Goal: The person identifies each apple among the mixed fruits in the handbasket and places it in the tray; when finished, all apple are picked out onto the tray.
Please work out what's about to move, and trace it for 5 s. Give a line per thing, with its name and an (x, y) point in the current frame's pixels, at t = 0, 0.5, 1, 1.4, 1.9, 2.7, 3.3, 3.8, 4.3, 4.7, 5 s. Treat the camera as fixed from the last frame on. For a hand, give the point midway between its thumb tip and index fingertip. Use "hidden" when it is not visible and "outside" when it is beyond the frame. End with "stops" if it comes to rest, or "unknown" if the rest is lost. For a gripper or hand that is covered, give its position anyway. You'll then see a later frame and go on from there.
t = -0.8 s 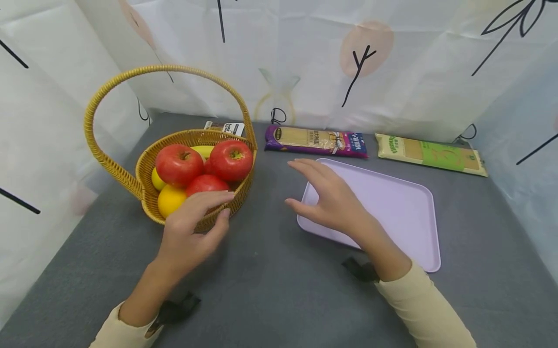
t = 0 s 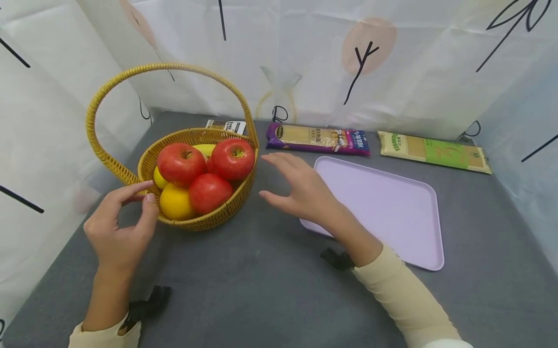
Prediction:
red apple: (234, 159) (234, 159) (232, 159) (231, 159) (231, 158) (244, 157) (272, 150) (297, 142) (325, 146) (328, 155) (330, 159)
left hand: (142, 189) (113, 175) (132, 177) stops
right hand: (259, 176) (249, 167) (237, 159) (231, 158) (230, 158) (241, 157) (269, 149) (297, 139) (323, 143) (328, 152) (330, 155)

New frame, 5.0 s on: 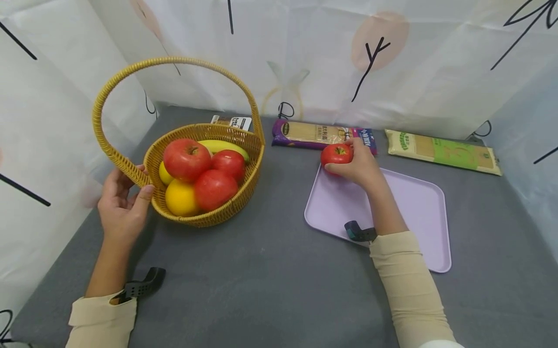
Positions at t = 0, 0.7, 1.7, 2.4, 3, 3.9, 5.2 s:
red apple: (337, 158) (335, 161) (322, 162) stops
red apple: (187, 159) (187, 159) (187, 159) (187, 159) (187, 159) (185, 159) (203, 157)
lavender plastic tray: (379, 211) (378, 208) (374, 200) stops
right hand: (337, 153) (334, 155) (317, 158) (247, 167) (190, 166) (181, 159) (197, 155)

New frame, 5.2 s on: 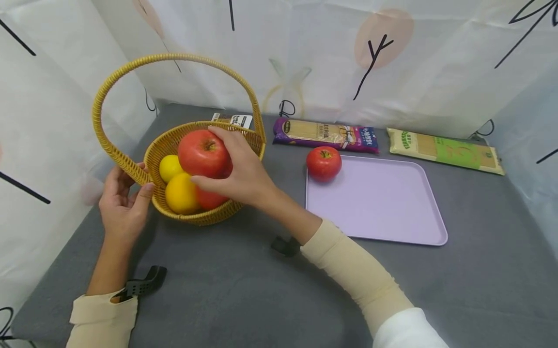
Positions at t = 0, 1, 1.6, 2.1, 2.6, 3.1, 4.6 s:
red apple: (203, 155) (234, 163) (266, 155) (294, 149) (329, 142) (354, 135) (363, 162)
right hand: (197, 153) (228, 161) (260, 153) (290, 147) (327, 138) (352, 130) (363, 159)

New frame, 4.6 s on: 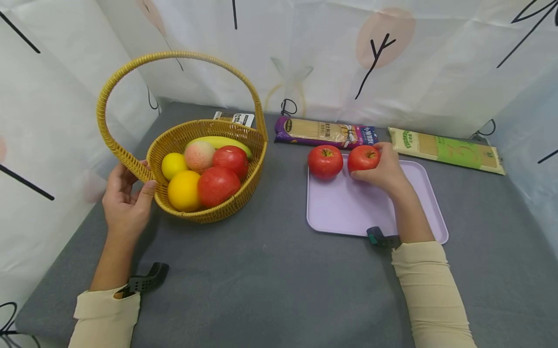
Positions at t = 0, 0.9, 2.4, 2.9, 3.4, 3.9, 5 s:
red apple: (219, 187) (219, 187) (219, 187) (219, 187) (215, 185) (204, 172) (207, 181)
right hand: (365, 158) (367, 154) (332, 152) (270, 163) (212, 186) (201, 170) (198, 178)

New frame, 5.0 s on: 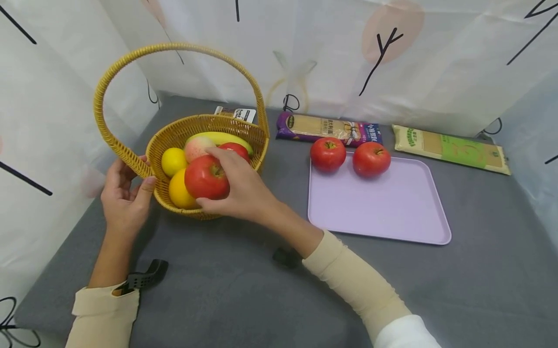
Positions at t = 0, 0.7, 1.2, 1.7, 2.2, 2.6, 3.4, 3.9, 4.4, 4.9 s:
red apple: (208, 179) (233, 177) (237, 180) (259, 176) (279, 173) (296, 166) (373, 135) (411, 135) (422, 146) (421, 154)
right hand: (198, 175) (222, 174) (228, 178) (251, 174) (273, 170) (291, 162) (370, 126) (413, 124) (424, 134) (422, 144)

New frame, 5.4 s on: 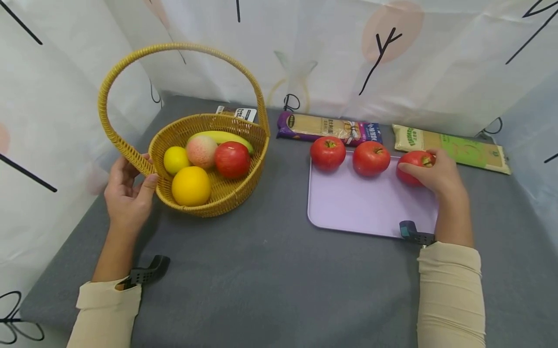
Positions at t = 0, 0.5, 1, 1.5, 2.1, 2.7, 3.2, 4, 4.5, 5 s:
red apple: (232, 159) (232, 159) (232, 159) (232, 159) (227, 164) (222, 168) (219, 156) (221, 154) (235, 154) (246, 159)
right hand: (418, 157) (422, 153) (399, 144) (281, 160) (218, 159) (220, 159) (215, 155) (215, 153) (228, 151) (238, 157)

